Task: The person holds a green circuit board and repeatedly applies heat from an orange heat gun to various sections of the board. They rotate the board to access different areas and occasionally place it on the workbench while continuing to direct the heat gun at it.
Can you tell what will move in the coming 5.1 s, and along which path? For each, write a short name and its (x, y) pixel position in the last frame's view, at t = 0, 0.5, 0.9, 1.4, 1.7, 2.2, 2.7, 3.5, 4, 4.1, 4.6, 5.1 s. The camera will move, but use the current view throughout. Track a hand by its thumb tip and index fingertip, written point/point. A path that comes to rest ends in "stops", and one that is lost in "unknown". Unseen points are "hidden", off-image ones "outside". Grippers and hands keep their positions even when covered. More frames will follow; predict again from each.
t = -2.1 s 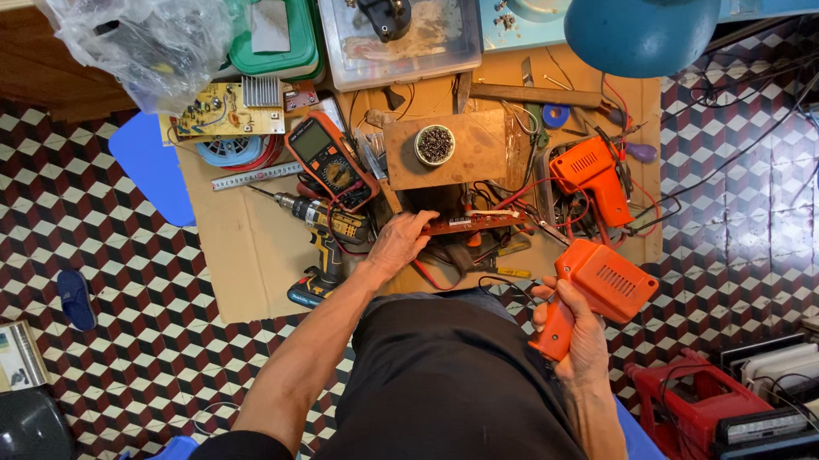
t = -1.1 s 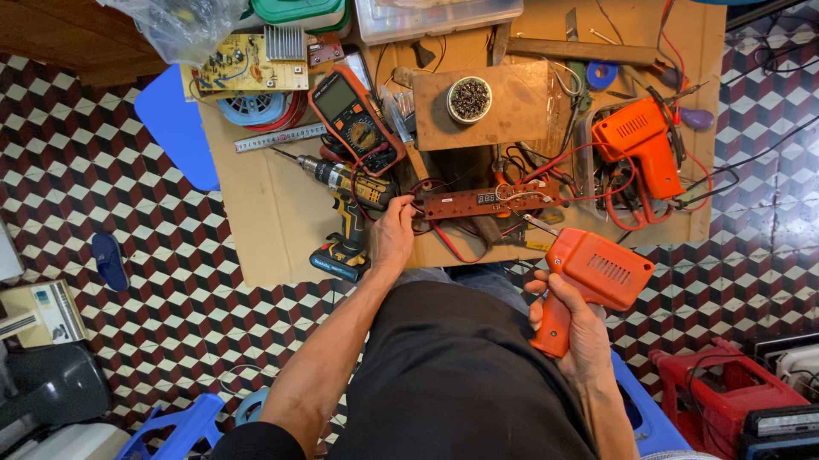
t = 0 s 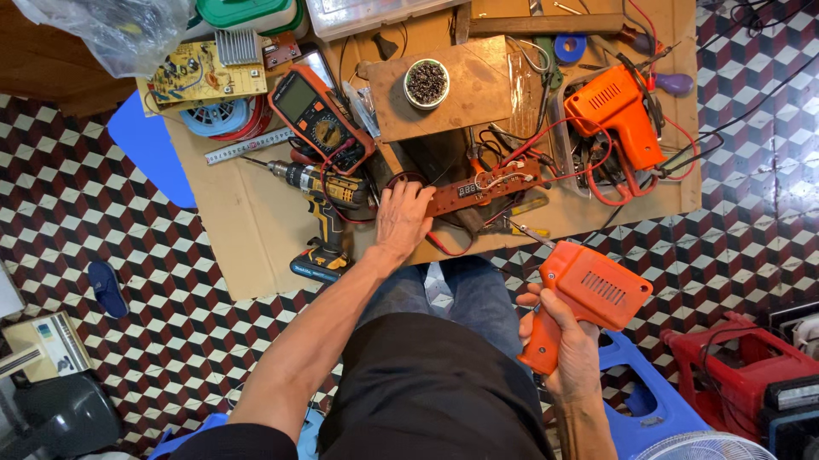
long green and brown circuit board: (473, 192) (506, 209) (507, 204) (519, 212) (505, 208) (481, 180) stops
orange soldering heat gun: (586, 291) (627, 263) (633, 248) (660, 240) (675, 237) (692, 241) (665, 193) (522, 117) (522, 121) (534, 124) (581, 124) (623, 125)
left hand: (430, 219)/(434, 188) (479, 249)/(463, 219) (473, 242)/(451, 218) (498, 249)/(468, 230) (483, 245)/(454, 225) (430, 162)/(415, 147) (409, 85)/(400, 85) (383, 157)/(376, 154) outside outside outside outside
right hand: (550, 293)/(538, 285) (592, 276)/(574, 266) (597, 270)/(585, 256) (625, 267)/(606, 254) (635, 262)/(616, 245) (648, 264)/(626, 249) (608, 219)/(594, 204) (472, 139)/(477, 140) (473, 140)/(475, 149) (482, 140)/(479, 149) (523, 136)/(516, 156) (561, 134)/(550, 132)

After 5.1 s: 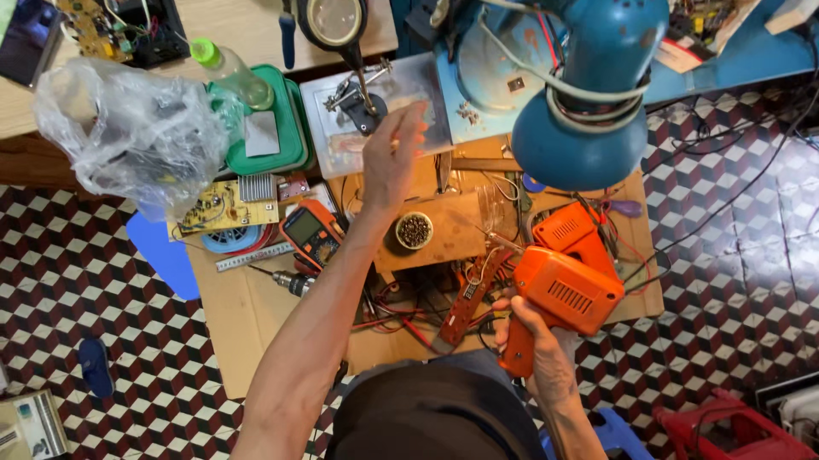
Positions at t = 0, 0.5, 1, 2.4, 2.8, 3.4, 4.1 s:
long green and brown circuit board: (471, 296) (471, 296) (486, 276) (480, 329) (485, 323) (505, 324) (487, 289)
orange soldering heat gun: (561, 295) (590, 362) (612, 418) (605, 378) (607, 377) (622, 319) (621, 265)
left hand: (410, 118)/(420, 105) (444, 328)/(437, 305) (464, 308)/(459, 269) (461, 337)/(476, 321) (467, 337)/(480, 322) (447, 356)/(468, 338) (449, 322)/(446, 285)
right hand: (519, 301)/(513, 291) (546, 356)/(542, 341) (568, 403)/(564, 387) (558, 374)/(559, 357) (559, 374)/(560, 354) (591, 315)/(578, 299) (568, 278)/(570, 258)

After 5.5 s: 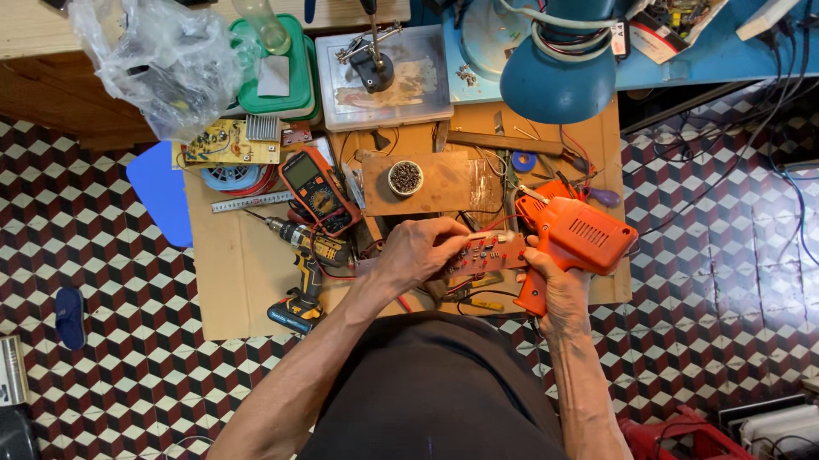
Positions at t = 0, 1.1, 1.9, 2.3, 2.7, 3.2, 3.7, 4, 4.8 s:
long green and brown circuit board: (454, 262) (455, 275) (320, 274) (335, 273) (343, 269) (344, 269) (345, 267) (362, 267) (426, 252)
orange soldering heat gun: (576, 239) (566, 240) (476, 206) (467, 211) (470, 215) (471, 216) (469, 223) (497, 228) (561, 243)
left hand: (464, 237)/(465, 231) (462, 296)/(466, 255) (304, 242)/(317, 230) (321, 239)/(334, 231) (332, 236)/(342, 230) (337, 238)/(343, 230) (337, 237)/(341, 227) (356, 235)/(360, 221) (428, 212)/(440, 211)
right hand: (530, 253)/(546, 231) (521, 258)/(526, 244) (440, 230)/(451, 218) (438, 233)/(459, 196) (444, 238)/(462, 203) (442, 242)/(457, 208) (451, 247)/(453, 214) (460, 253)/(492, 219) (515, 249)/(511, 246)

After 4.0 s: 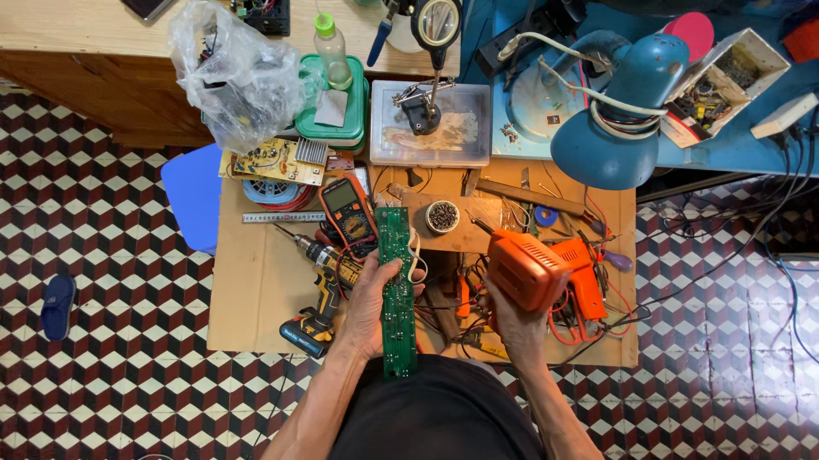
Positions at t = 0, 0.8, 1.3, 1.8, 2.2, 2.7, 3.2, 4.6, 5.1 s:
long green and brown circuit board: (397, 293) (459, 286) (474, 295) (470, 305) (463, 313) (460, 320) (450, 319) (411, 330) (374, 297)
orange soldering heat gun: (526, 271) (591, 292) (611, 308) (567, 317) (587, 335) (597, 322) (567, 310) (560, 300) (552, 306)
left hand: (397, 261)/(399, 248) (467, 248)/(473, 248) (493, 259)/(495, 258) (486, 264)/(486, 268) (481, 278)/(484, 281) (474, 285)/(483, 290) (461, 280)/(473, 292) (416, 293)/(412, 280) (379, 264)/(377, 250)
right hand: (489, 291)/(520, 262) (547, 293)/(541, 290) (571, 303)/(562, 296) (533, 308)/(529, 291) (548, 328)/(546, 304) (546, 311)/(557, 300) (523, 305)/(529, 298) (521, 301)/(517, 298) (519, 304)/(512, 293)

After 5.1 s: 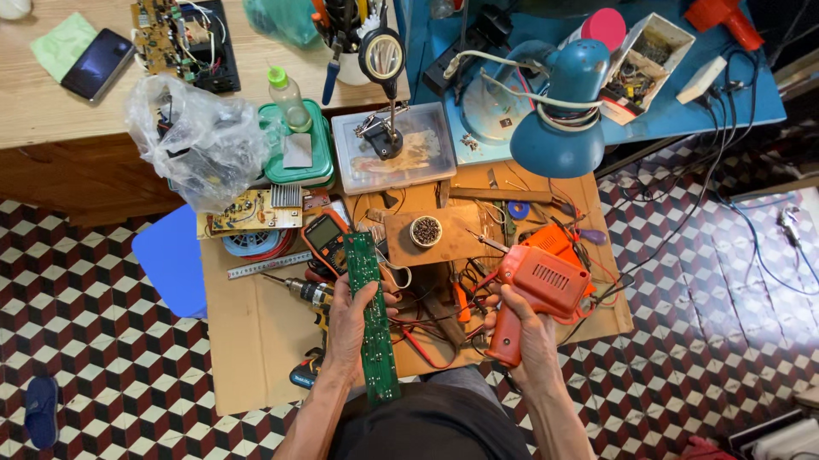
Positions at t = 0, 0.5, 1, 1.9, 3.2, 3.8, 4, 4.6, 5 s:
long green and brown circuit board: (372, 317) (364, 297) (373, 297) (357, 309) (369, 311) (368, 312) (369, 312) (381, 307) (378, 304)
orange soldering heat gun: (539, 287) (495, 323) (491, 323) (523, 314) (488, 277) (487, 278) (487, 275) (493, 288) (501, 290)
left hand: (371, 283)/(366, 272) (379, 264)/(362, 264) (388, 260)/(376, 268) (357, 265)/(356, 272) (364, 275)/(366, 273) (360, 276)/(364, 276) (361, 277)/(361, 277) (376, 277)/(375, 272) (376, 276)/(375, 268)
right hand: (509, 292)/(501, 285) (502, 307)/(483, 307) (502, 309)/(479, 305) (510, 319)/(484, 315) (465, 302)/(464, 280) (466, 298)/(460, 281) (461, 295)/(473, 276) (462, 308)/(477, 284) (470, 307)/(493, 284)

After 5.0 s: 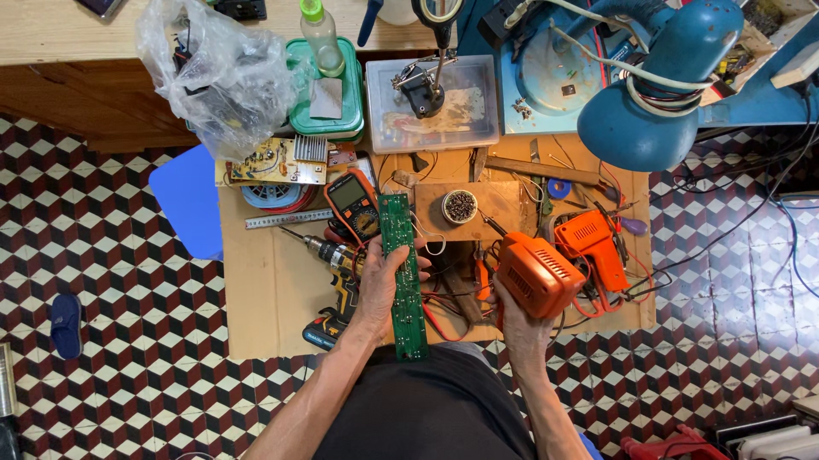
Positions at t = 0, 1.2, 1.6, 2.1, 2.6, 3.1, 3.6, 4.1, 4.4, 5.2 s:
long green and brown circuit board: (403, 276) (394, 259) (395, 263) (396, 263) (395, 263) (395, 264) (392, 263) (451, 271) (453, 278) (454, 286)
orange soldering heat gun: (537, 275) (528, 280) (516, 284) (525, 275) (520, 279) (520, 278) (531, 272) (589, 303) (563, 304) (550, 301)
left hand: (405, 245)/(403, 234) (412, 227)/(396, 224) (413, 229)/(400, 228) (414, 229)/(401, 229) (414, 230)/(401, 230) (414, 230)/(401, 230) (393, 228)/(397, 227) (461, 243)/(459, 231) (462, 250)/(464, 239) (464, 256)/(468, 250)
right hand: (500, 288)/(528, 266) (492, 293)/(511, 275) (501, 301)/(489, 284) (487, 292)/(507, 270) (495, 302)/(487, 283) (494, 299)/(483, 278) (492, 285)/(509, 265) (544, 303)/(541, 290) (522, 311)/(519, 301) (513, 310)/(509, 303)

